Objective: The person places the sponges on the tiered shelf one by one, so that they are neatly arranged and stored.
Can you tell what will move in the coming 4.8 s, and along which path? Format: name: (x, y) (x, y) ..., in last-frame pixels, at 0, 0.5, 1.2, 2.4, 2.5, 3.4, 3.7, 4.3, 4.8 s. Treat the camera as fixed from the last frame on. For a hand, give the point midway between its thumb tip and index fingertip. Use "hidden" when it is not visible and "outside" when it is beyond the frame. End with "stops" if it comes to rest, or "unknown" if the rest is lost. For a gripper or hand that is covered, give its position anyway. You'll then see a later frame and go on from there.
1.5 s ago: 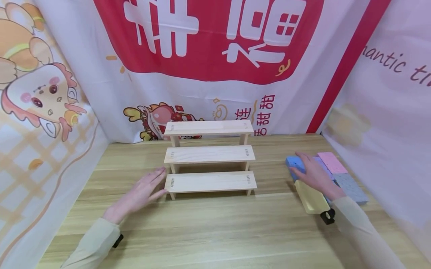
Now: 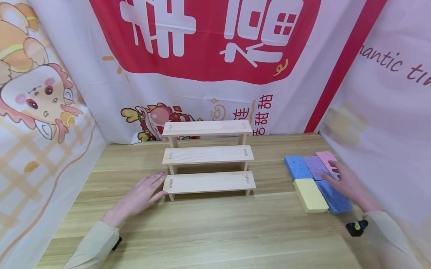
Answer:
gray sponge: (349, 186) (349, 186) (349, 186) (347, 186) (347, 186) (350, 184) (349, 180) (339, 168) (327, 159)
right hand: (320, 168) (331, 172) (343, 180) (345, 185) (345, 185) (351, 186) (352, 182) (341, 170) (328, 162)

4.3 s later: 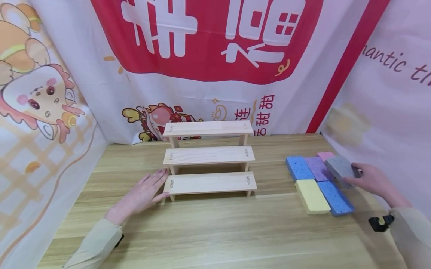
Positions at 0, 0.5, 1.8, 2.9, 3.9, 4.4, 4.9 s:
gray sponge: (341, 170) (329, 160) (299, 145) (270, 136) (239, 133) (227, 131) (212, 127)
right hand: (343, 171) (330, 163) (299, 146) (269, 136) (239, 133) (227, 130) (212, 127)

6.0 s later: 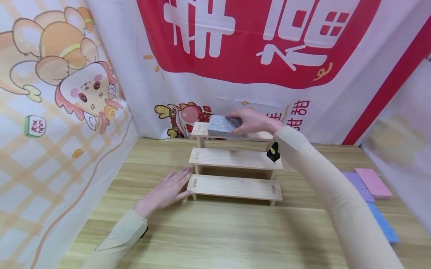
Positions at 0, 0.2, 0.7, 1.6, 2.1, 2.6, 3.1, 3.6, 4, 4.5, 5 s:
right hand: (225, 124) (222, 124) (220, 124) (219, 124) (226, 122) (243, 126) (263, 134) (283, 144) (303, 154) (321, 166) (335, 178)

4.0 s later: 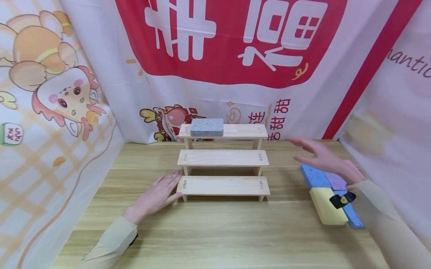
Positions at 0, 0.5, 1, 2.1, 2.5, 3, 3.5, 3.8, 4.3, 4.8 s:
right hand: (285, 149) (302, 159) (316, 170) (342, 190) (347, 198) (350, 205) stops

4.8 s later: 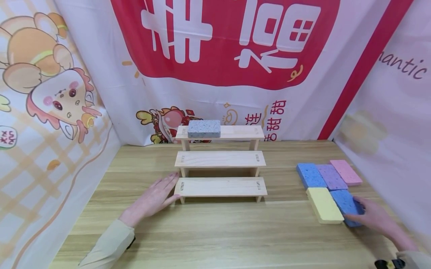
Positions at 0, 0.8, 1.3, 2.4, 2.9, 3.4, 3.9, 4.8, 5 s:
blue sponge: (349, 207) (354, 203) (352, 191) (329, 161) (311, 148) (291, 138) (279, 133) (255, 128) (251, 127)
right hand: (346, 205) (355, 199) (352, 189) (326, 160) (310, 148) (289, 138) (275, 131) (252, 127) (248, 126)

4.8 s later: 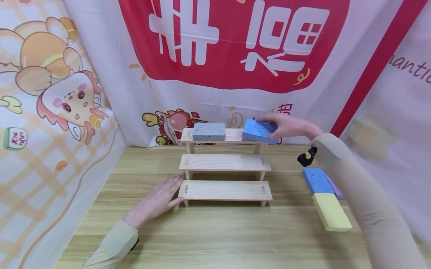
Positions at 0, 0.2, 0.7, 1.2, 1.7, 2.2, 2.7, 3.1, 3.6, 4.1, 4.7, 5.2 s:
blue sponge: (261, 132) (257, 131) (250, 132) (247, 132) stops
right hand: (258, 130) (254, 129) (246, 131) (242, 131) (242, 131) (241, 131) (241, 131) (243, 130) (253, 129) (273, 133) (290, 150) (305, 167)

